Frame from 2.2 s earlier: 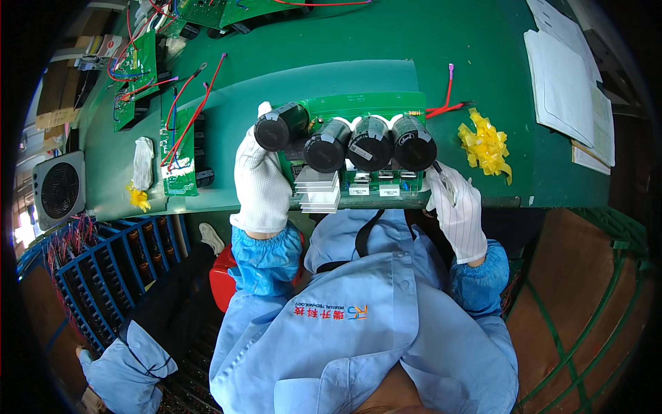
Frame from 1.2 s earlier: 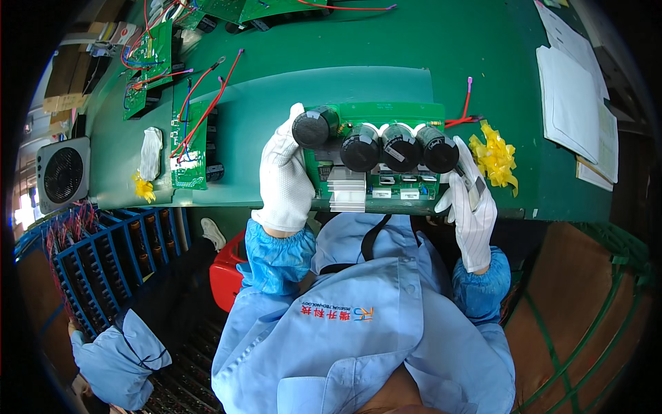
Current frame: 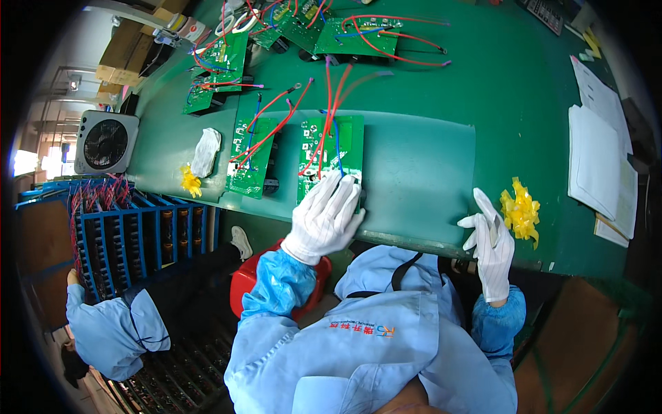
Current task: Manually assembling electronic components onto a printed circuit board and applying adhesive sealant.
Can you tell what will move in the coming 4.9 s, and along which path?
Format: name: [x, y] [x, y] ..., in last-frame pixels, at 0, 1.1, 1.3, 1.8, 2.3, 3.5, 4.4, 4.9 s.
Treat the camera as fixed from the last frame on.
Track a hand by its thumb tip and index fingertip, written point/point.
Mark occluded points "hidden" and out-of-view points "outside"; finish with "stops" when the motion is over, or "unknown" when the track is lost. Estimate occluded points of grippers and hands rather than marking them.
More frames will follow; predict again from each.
green circuit board with capacitors and wires: [331, 157] [272, 146] stops
green circuit board with capacitors and wires: [357, 37] [357, 37] [357, 41] [385, 66] [429, 166] [423, 169] [420, 159] [427, 157]
metal tweezers: [493, 232] hidden hidden hidden [524, 211] hidden hidden hidden
left hand: [361, 213]/[358, 185] [356, 65]/[344, 17] [391, 60]/[381, 11] [375, 95]/[408, 69] [438, 219]/[475, 210] [434, 221]/[460, 219] [437, 209]/[463, 200] [441, 212]/[467, 202]
right hand: [481, 221]/[477, 198] [488, 233]/[485, 211] [497, 247]/[496, 224] [513, 257]/[511, 235] [514, 224]/[522, 203] [474, 213]/[460, 180] [470, 192]/[459, 165] [477, 176]/[456, 151]

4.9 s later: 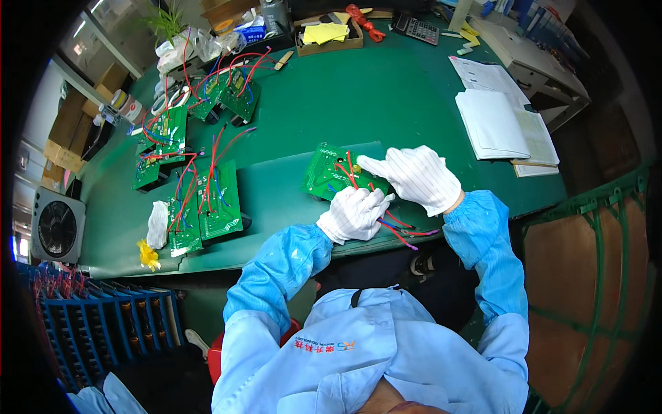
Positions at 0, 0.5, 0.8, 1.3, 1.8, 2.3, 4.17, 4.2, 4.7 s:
green circuit board with capacitors and wires: [346, 175] [343, 182] [343, 181] [344, 175] [356, 216] [352, 212] [354, 214] [354, 214] [354, 206]
short yellow tape strip: [357, 169] [434, 155] [440, 186] hidden hidden hidden hidden hidden hidden
long yellow tape strip: hidden hidden hidden hidden [369, 222] [372, 213] [454, 171] [463, 165] hidden
left hand: [374, 217]/[391, 197] [371, 220]/[390, 196] [372, 214]/[392, 193] [375, 204]/[388, 184] [393, 185]/[383, 185] [390, 237]/[395, 213] [379, 237]/[390, 225] [382, 239]/[392, 227] [294, 184]/[298, 175]
right hand: [389, 169]/[365, 155] [458, 170]/[447, 151] [463, 206]/[455, 188] [488, 202]/[485, 179] [454, 227]/[452, 217] [419, 224]/[422, 211] [465, 199]/[459, 178] [478, 190]/[475, 170] [469, 213]/[469, 196]

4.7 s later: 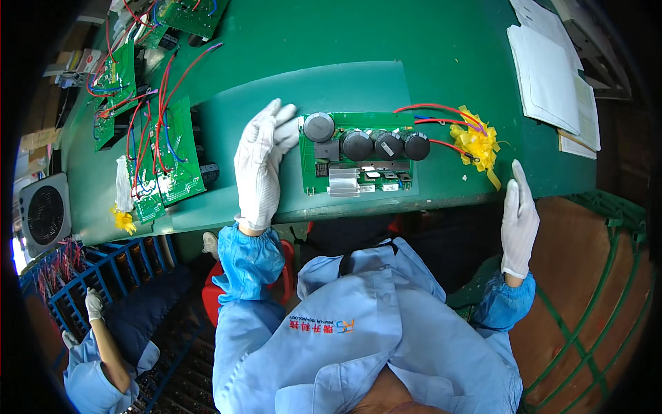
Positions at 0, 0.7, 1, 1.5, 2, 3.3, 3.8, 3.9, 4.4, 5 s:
metal tweezers: hidden hidden hidden hidden [427, 196] [405, 194] [402, 194] [403, 191] [401, 191] [424, 194]
left hand: [269, 123]/[279, 104] [307, 116]/[311, 119] [307, 114]/[313, 117] [304, 112]/[313, 118] [306, 115]/[312, 119] [305, 115]/[313, 118] [305, 116]/[315, 117] [306, 116]/[316, 118] [305, 115]/[315, 118] [303, 119]/[311, 120]
right hand: [506, 186]/[511, 163] [382, 199]/[416, 112] [382, 192]/[409, 117] [376, 178]/[415, 107] [439, 205]/[433, 174] [424, 196]/[424, 184] [420, 195]/[429, 191] [419, 196]/[430, 192] [417, 194]/[428, 194] [437, 198]/[443, 193]

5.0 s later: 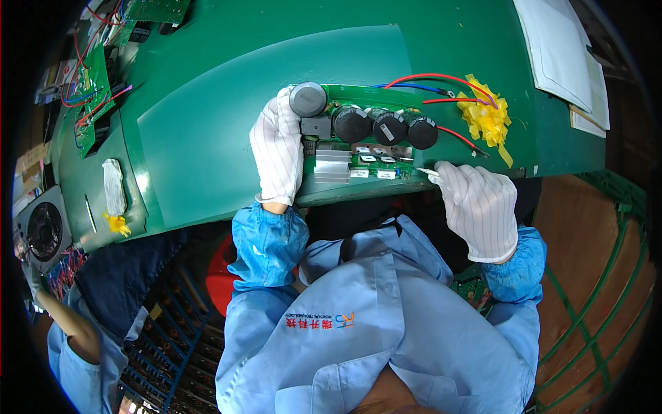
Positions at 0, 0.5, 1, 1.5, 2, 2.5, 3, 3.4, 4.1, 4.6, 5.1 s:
metal tweezers: [429, 173] [430, 171] [430, 174] [426, 171] [427, 170] [427, 165] [430, 167] [430, 171] [432, 172] [433, 156] [422, 146]
left hand: [286, 96]/[296, 97] [282, 101]/[287, 97] [282, 109]/[280, 99] [283, 111]/[279, 100] [283, 100]/[286, 94] [289, 96]/[292, 95] [287, 92]/[296, 97] [291, 90]/[297, 94] stops
right hand: [443, 178]/[451, 172] [450, 178]/[451, 170] [447, 178]/[448, 170] [443, 175]/[447, 171] [448, 171]/[449, 161] [452, 174]/[447, 155] [448, 177]/[443, 157] [443, 180]/[442, 165] [444, 180]/[444, 165] [442, 162]/[441, 149] [437, 167]/[439, 133]

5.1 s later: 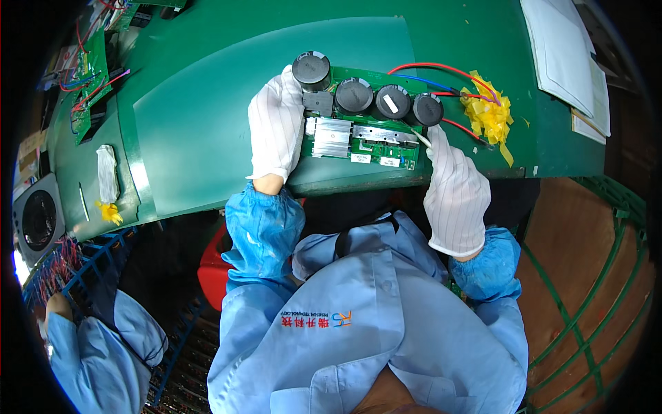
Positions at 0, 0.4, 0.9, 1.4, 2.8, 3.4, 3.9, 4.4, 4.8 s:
metal tweezers: [423, 140] [427, 136] [438, 143] [427, 178] [392, 175] [367, 205] [392, 210] [454, 181] [477, 129]
left hand: [290, 73]/[298, 83] [294, 79]/[300, 86] [294, 79]/[301, 86] [293, 82]/[300, 83] [303, 85]/[309, 93] [301, 89]/[305, 86] [288, 91]/[297, 88] [284, 95]/[286, 87] [287, 89]/[296, 83]
right hand: [437, 162]/[441, 128] [443, 169]/[439, 135] [453, 164]/[449, 141] [434, 185]/[435, 168] [413, 183]/[416, 167] [391, 208]/[394, 192] [403, 217]/[407, 198] [439, 190]/[440, 176] [449, 130]/[444, 120]

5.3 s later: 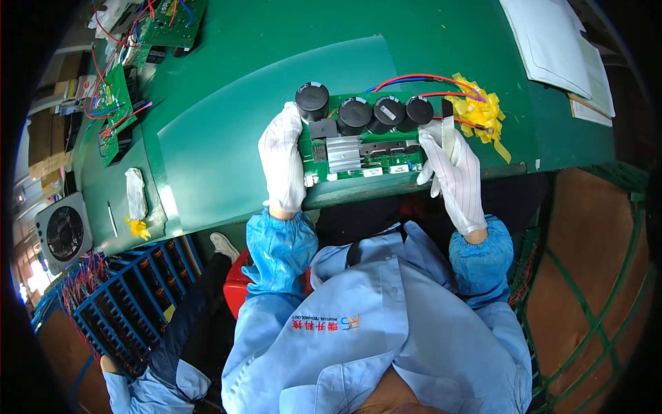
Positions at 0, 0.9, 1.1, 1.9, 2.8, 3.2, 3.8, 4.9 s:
metal tweezers: [448, 129] [437, 159] [438, 157] [455, 162] [468, 140] [467, 136] [467, 136] [382, 166]
left hand: [289, 111]/[299, 110] [296, 128]/[296, 119] [295, 126]/[296, 117] [291, 117]/[299, 111] [292, 124]/[302, 112] [297, 123]/[305, 113] [299, 123]/[308, 115] [291, 127]/[298, 119]
right hand: [425, 140]/[421, 133] [414, 165]/[426, 124] [417, 163]/[428, 127] [424, 176]/[433, 145] [443, 137]/[435, 113] [451, 128]/[433, 114] [456, 131]/[445, 116] [405, 175]/[406, 163]

